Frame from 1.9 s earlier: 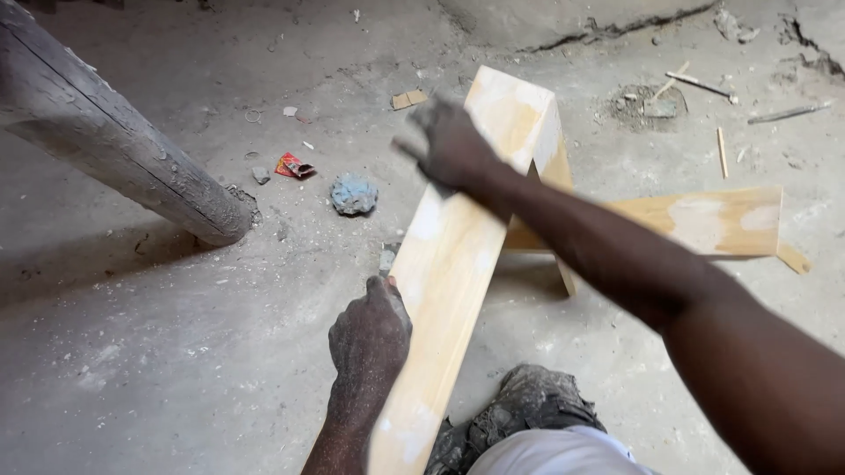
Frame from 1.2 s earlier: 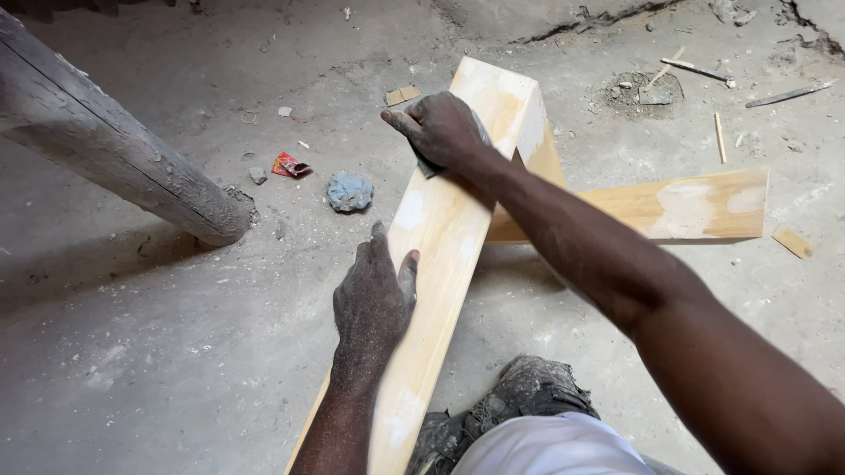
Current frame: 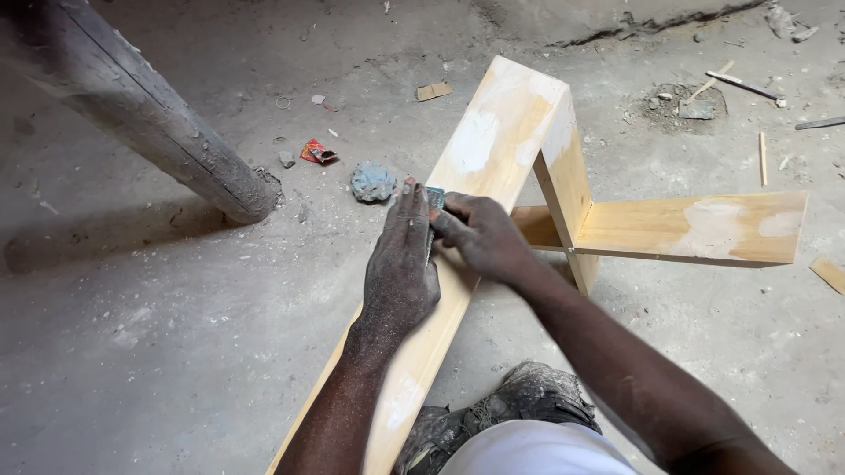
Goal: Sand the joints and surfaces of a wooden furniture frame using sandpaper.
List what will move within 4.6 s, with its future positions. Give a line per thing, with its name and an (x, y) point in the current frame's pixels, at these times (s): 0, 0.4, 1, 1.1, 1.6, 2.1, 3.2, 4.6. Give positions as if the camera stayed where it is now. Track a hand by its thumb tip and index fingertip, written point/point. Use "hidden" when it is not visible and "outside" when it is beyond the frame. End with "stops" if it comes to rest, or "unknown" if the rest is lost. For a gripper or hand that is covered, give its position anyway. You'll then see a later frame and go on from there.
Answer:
wooden furniture frame: (482, 182) (472, 208) (490, 224) (513, 176) (501, 202) (522, 167) (493, 198) (496, 201)
folded gray and teal sandpaper: (433, 211) (434, 247) (516, 116) (491, 161) (520, 95) (514, 131) (462, 203) (466, 186)
left hand: (426, 253)/(416, 187) (438, 284)/(430, 234) (534, 155)/(504, 110) (513, 207)/(482, 151) (551, 140)/(507, 93) (542, 195)/(502, 124) (504, 263)/(454, 193) (501, 245)/(454, 176)
right hand: (434, 217)/(434, 237) (547, 59)/(550, 72) (552, 60)/(548, 100) (552, 61)/(551, 102) (550, 61)/(546, 100) (575, 65)/(550, 112) (559, 78)/(539, 117) (557, 84)/(544, 122)

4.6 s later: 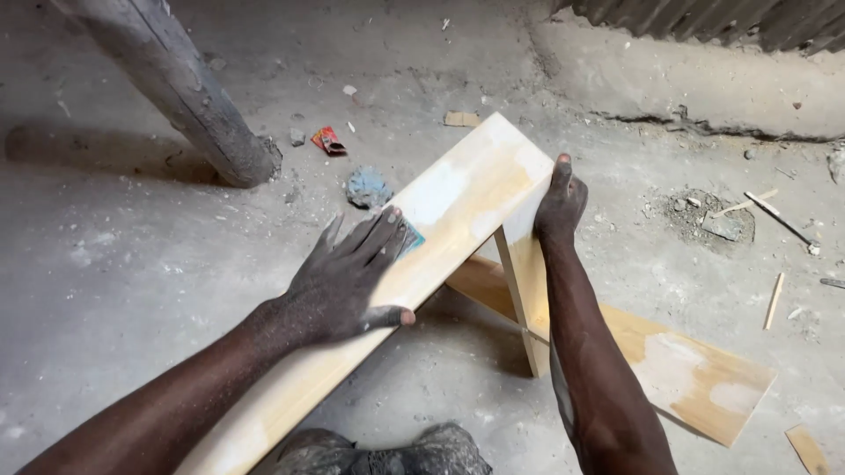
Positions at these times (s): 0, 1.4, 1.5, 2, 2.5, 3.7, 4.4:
wooden furniture frame: (429, 264) (442, 250) (445, 243) (437, 264) (452, 241) (424, 256) (442, 232)
folded gray and teal sandpaper: (407, 236) (412, 239) (423, 226) (502, 174) (550, 125) (426, 233) (416, 231)
left hand: (416, 313)/(403, 219) (413, 321)/(405, 229) (425, 307)/(416, 215) (503, 242)/(495, 159) (561, 185)/(543, 112) (427, 294)/(440, 213) (452, 257)/(463, 183)
right hand: (564, 156)/(543, 189) (589, 150)/(565, 188) (594, 149)/(567, 185) (588, 148)/(571, 188) (587, 155)/(562, 189) (577, 166)/(556, 204) (573, 161)/(557, 204)

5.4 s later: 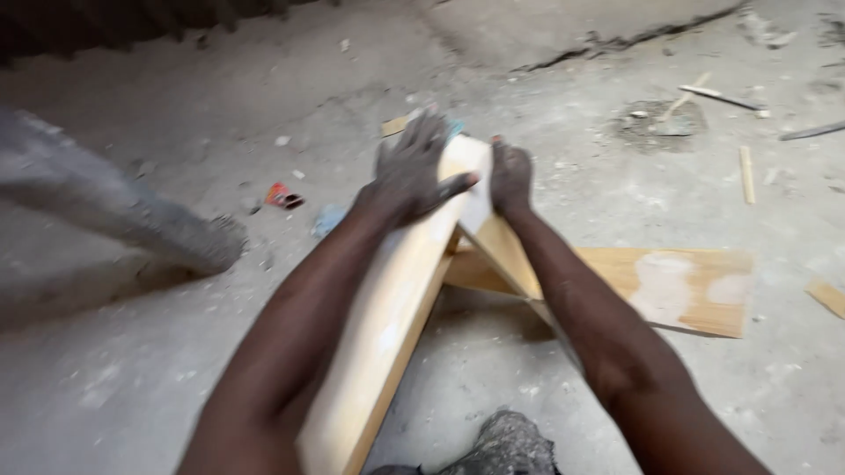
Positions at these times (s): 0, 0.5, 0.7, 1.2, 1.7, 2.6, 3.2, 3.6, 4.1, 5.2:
wooden furniture frame: (409, 270) (407, 267) (403, 264) (408, 267) (398, 267) (407, 254) (399, 265) (401, 259) (381, 296) (397, 294)
folded gray and teal sandpaper: (450, 129) (387, 232) (440, 124) (381, 230) (366, 252) (384, 215) (363, 265) (431, 120) (359, 326) (529, 348)
left hand: (480, 182)/(444, 121) (420, 308)/(377, 220) (472, 186)/(437, 122) (417, 300)/(373, 214) (397, 323)/(353, 242) (417, 280)/(376, 205) (399, 334)/(351, 253) (465, 166)/(427, 106) (380, 380)/(345, 317) (454, 210)/(412, 154)
right hand: (495, 137)/(493, 167) (497, 126)/(494, 167) (498, 128)/(496, 148) (492, 130)/(491, 167) (486, 123)/(491, 162) (485, 126)/(484, 163) (486, 125)/(479, 162) (485, 117)/(484, 137) (500, 183)/(500, 187) (545, 328)/(532, 295)

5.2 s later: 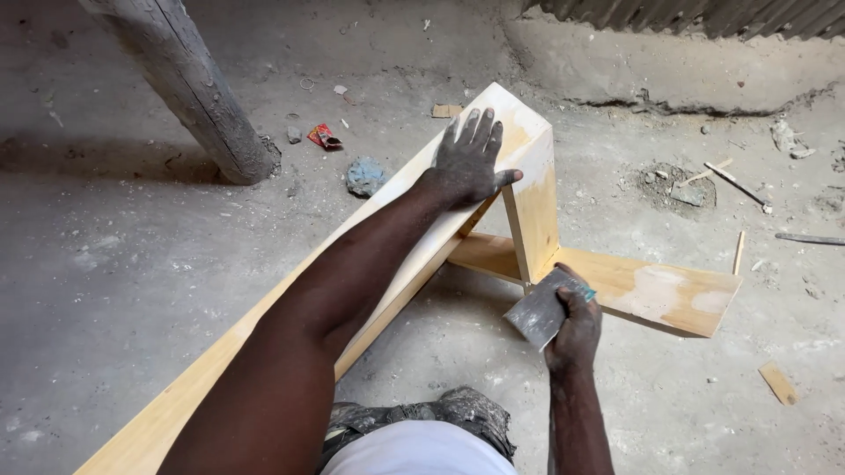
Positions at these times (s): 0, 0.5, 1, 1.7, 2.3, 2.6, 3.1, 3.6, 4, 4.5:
wooden furniture frame: (442, 235) (405, 239) (377, 263) (343, 286) (364, 266) (356, 267) (361, 273) (364, 263) stops
folded gray and teal sandpaper: (544, 310) (519, 278) (375, 144) hidden hidden hidden hidden hidden hidden hidden
left hand: (520, 174)/(497, 121) (370, 261)/(321, 223) (341, 274)/(317, 254) (300, 271)/(293, 256) (309, 268)/(304, 253) (301, 267)/(297, 253) (309, 271)/(302, 255) (308, 272)/(302, 262) (309, 274)/(301, 263) (312, 268)/(308, 260)
right hand: (565, 294)/(559, 268) (538, 235)/(525, 221) (336, 150)/(372, 138) (269, 191)/(299, 187) (316, 143)/(343, 141) (320, 142)/(342, 142) (322, 145)/(343, 144) (344, 128)/(366, 120) (326, 144)/(347, 142) (345, 135)/(364, 127)

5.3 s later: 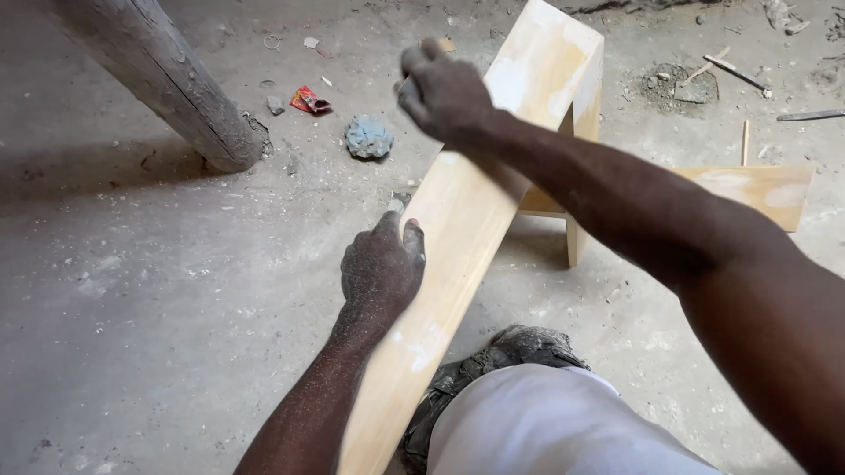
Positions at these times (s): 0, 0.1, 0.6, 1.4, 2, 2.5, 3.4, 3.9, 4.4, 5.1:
wooden furniture frame: (465, 211) (467, 214) (460, 236) (458, 236) (456, 248) (456, 233) (452, 261) (482, 202) (498, 194) (553, 155)
folded gray and teal sandpaper: hidden hidden hidden hidden hidden hidden hidden (614, 246) (590, 207) (476, 217)
left hand: (415, 226)/(403, 231) (416, 225)/(400, 227) (413, 228)/(393, 219) (411, 224)/(396, 221) (410, 227)/(398, 233) (408, 229)/(395, 227) (407, 227)/(399, 237) (438, 185)/(432, 206) (486, 112)/(475, 149) (503, 263)/(472, 165)
right hand: (399, 87)/(412, 85) (400, 84)/(413, 85) (372, 139)/(387, 136) (383, 126)/(390, 120) (368, 163)/(374, 157) (371, 147)/(380, 143) (352, 168)/(365, 157) (627, 196)/(618, 209) (605, 136)/(586, 147) (493, 148)/(473, 154)

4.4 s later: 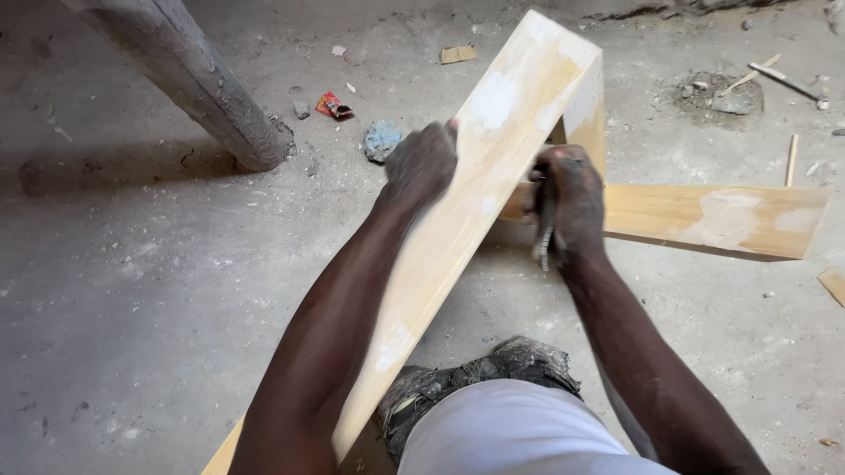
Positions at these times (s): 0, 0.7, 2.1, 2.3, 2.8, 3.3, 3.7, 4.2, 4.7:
wooden furniture frame: (469, 205) (499, 171) (504, 186) (516, 170) (515, 161) (519, 139) (515, 135) (515, 153) (520, 163)
folded gray and teal sandpaper: (544, 224) (424, 230) (541, 86) (546, 75) (530, 107) (536, 91) (528, 91) (523, 106) (524, 109)
left hand: (455, 123)/(447, 159) (450, 277)/(412, 181) (557, 137)/(536, 82) (561, 132)/(535, 71) (538, 148)/(532, 87) (540, 145)/(539, 78) (534, 144)/(531, 81) (537, 155)/(522, 100) (544, 153)/(524, 103)
right hand: (557, 153)/(544, 162) (443, 163)/(432, 166) (601, 44)/(573, 63) (594, 63)/(561, 90) (590, 113)/(560, 144) (594, 118)/(566, 142) (593, 123)/(567, 152) (591, 132)/(568, 159) (592, 149)/(574, 172)

